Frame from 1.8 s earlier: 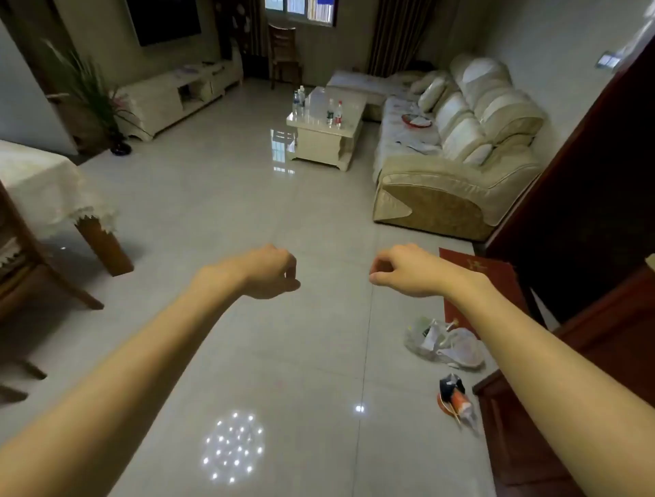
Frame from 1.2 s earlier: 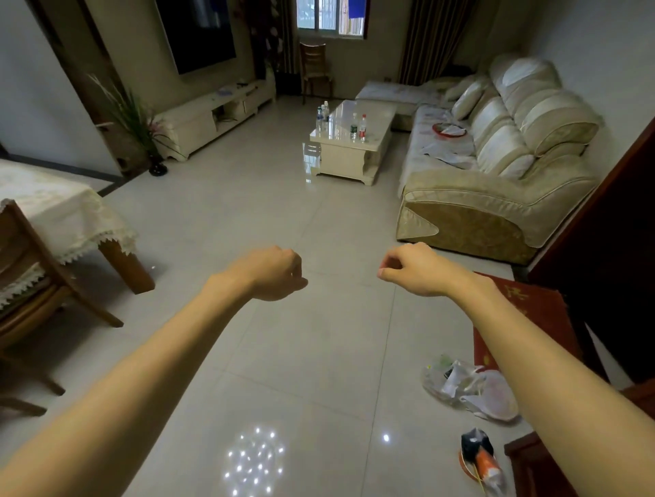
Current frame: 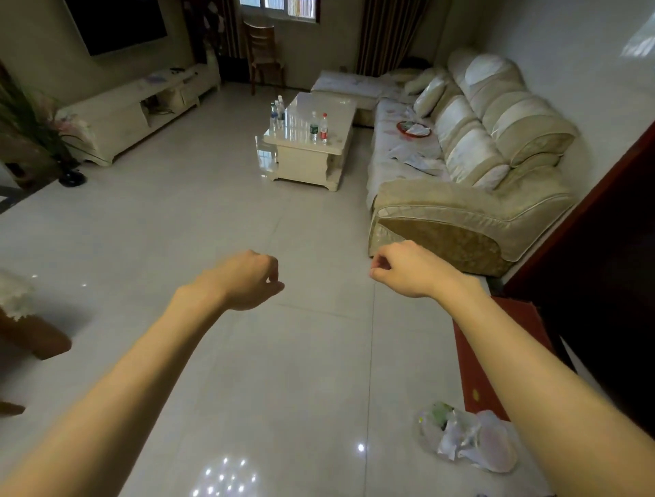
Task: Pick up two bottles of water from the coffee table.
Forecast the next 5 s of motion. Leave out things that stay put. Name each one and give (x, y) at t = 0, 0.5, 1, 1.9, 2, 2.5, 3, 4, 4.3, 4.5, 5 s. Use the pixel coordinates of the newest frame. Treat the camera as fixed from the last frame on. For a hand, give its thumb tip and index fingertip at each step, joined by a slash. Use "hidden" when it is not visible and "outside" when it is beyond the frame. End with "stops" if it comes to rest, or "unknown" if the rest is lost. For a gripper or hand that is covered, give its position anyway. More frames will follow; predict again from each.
left hand: (285, 280)/(274, 277) (316, 211)/(308, 213) (348, 162)/(339, 165) (298, 117)/(293, 120) (301, 114)/(295, 118) (320, 97)/(315, 100) (327, 85)/(323, 88) (304, 66)/(302, 70) (305, 63)/(303, 67) (310, 60)/(308, 63) (313, 58)/(311, 62)
right hand: (373, 269)/(377, 275) (374, 209)/(378, 215) (387, 163)/(390, 169) (336, 115)/(339, 120) (337, 112)/(340, 117) (349, 97)/(351, 104) (356, 87)/(359, 93) (325, 67)/(328, 72) (326, 65)/(328, 70) stops

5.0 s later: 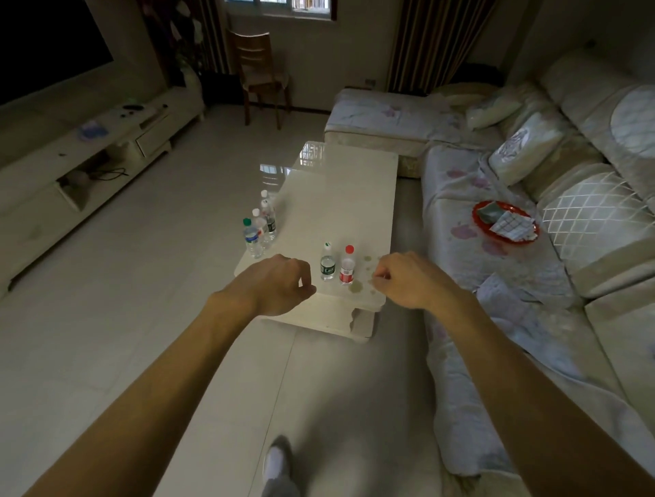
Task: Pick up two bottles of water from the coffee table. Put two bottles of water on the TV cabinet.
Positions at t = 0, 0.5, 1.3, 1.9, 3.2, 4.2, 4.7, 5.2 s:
water bottle with white cap and green label: (327, 263) (327, 263) (327, 263) (327, 263) (330, 264) (327, 195) (305, 186) (241, 199)
water bottle with red cap and red label: (348, 265) (348, 265) (348, 265) (348, 265) (349, 266) (355, 194) (339, 179) (279, 184)
left hand: (315, 283)/(310, 281) (280, 220)/(278, 223) (306, 188)/(303, 192) (324, 200)/(321, 203) (334, 265)/(334, 252) (335, 195)/(328, 180) (317, 178)/(304, 167) (254, 189)/(234, 179)
right hand: (371, 275)/(383, 285) (335, 227)/(342, 234) (345, 192)/(349, 198) (356, 202)/(358, 208) (339, 265)/(349, 254) (342, 191)/(359, 183) (328, 178)/(339, 163) (268, 185)/(276, 168)

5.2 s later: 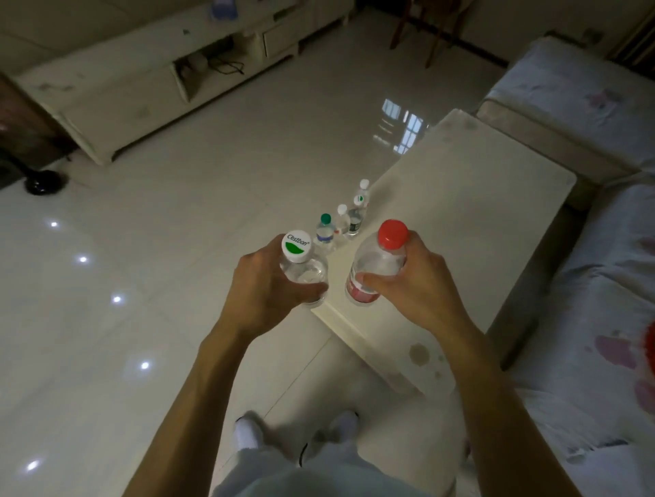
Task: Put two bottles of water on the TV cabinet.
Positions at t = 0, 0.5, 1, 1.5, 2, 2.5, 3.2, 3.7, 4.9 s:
water bottle with white cap and green label: (305, 267) (123, 275) (49, 284) (98, 197) (126, 152) (105, 95) (116, 47) (155, 8) outside
water bottle with red cap and red label: (377, 263) (215, 255) (142, 256) (176, 175) (198, 137) (170, 93) (159, 38) (198, 4) outside
left hand: (327, 283)/(305, 239) (139, 291)/(116, 242) (64, 297)/(44, 257) (117, 204)/(96, 175) (140, 154)/(121, 130) (113, 99)/(104, 76) (123, 51)/(117, 31) (163, 11)/outside outside
right hand: (355, 276)/(386, 235) (196, 269)/(228, 232) (119, 272)/(154, 235) (157, 185)/(185, 156) (182, 144)/(205, 119) (152, 94)/(184, 86) (144, 42)/(171, 29) (185, 7)/outside outside

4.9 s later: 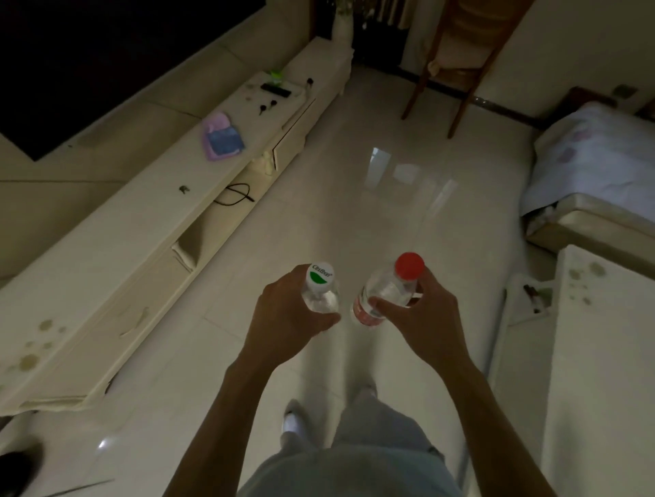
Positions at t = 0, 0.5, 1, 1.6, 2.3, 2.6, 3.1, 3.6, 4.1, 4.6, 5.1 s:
water bottle with white cap and green label: (321, 291) (378, 193) (407, 138) (395, 62) (398, 21) (408, 3) outside outside outside outside outside
water bottle with red cap and red label: (386, 292) (423, 199) (465, 137) (433, 64) (426, 19) (435, 3) outside outside outside outside outside
left hand: (342, 312)/(323, 272) (401, 207)/(384, 180) (427, 147)/(409, 124) (409, 67)/(398, 51) (410, 24)/(401, 12) (420, 8)/outside outside outside outside outside outside
right hand: (369, 302)/(394, 267) (410, 207)/(428, 180) (452, 145)/(466, 122) (423, 68)/(437, 53) (417, 21)/(430, 11) (427, 4)/outside outside outside outside outside outside

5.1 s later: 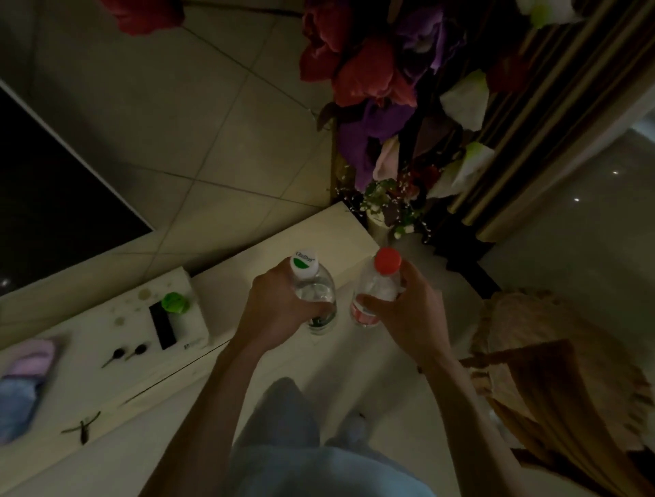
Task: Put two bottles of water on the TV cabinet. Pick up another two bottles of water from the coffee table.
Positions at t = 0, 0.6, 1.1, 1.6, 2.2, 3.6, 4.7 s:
water bottle with white cap and green label: (315, 292) (260, 239) (250, 240) (273, 263) (282, 251) stops
water bottle with red cap and red label: (376, 288) (297, 218) (270, 211) (288, 237) (292, 231) (260, 208) hidden
left hand: (334, 305)/(314, 261) (266, 229)/(247, 207) (254, 226)/(235, 214) (276, 251)/(259, 244) (286, 244)/(273, 238) (231, 219)/(228, 221) (198, 282)/(184, 290)
right hand: (355, 298)/(385, 255) (280, 228)/(301, 202) (262, 219)/(273, 202) (283, 243)/(286, 228) (286, 239)/(293, 225) (261, 207)/(263, 204) (191, 249)/(200, 253)

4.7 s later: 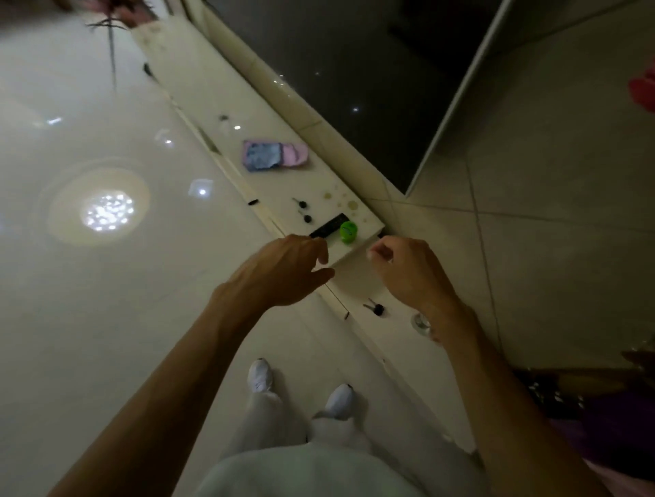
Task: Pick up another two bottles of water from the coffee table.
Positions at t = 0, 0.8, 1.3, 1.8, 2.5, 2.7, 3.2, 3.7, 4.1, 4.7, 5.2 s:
left hand: (335, 268)/(328, 255) outside outside outside outside outside outside outside outside outside outside
right hand: (373, 249)/(373, 257) (54, 307)/(71, 304) outside outside outside outside outside outside outside outside outside

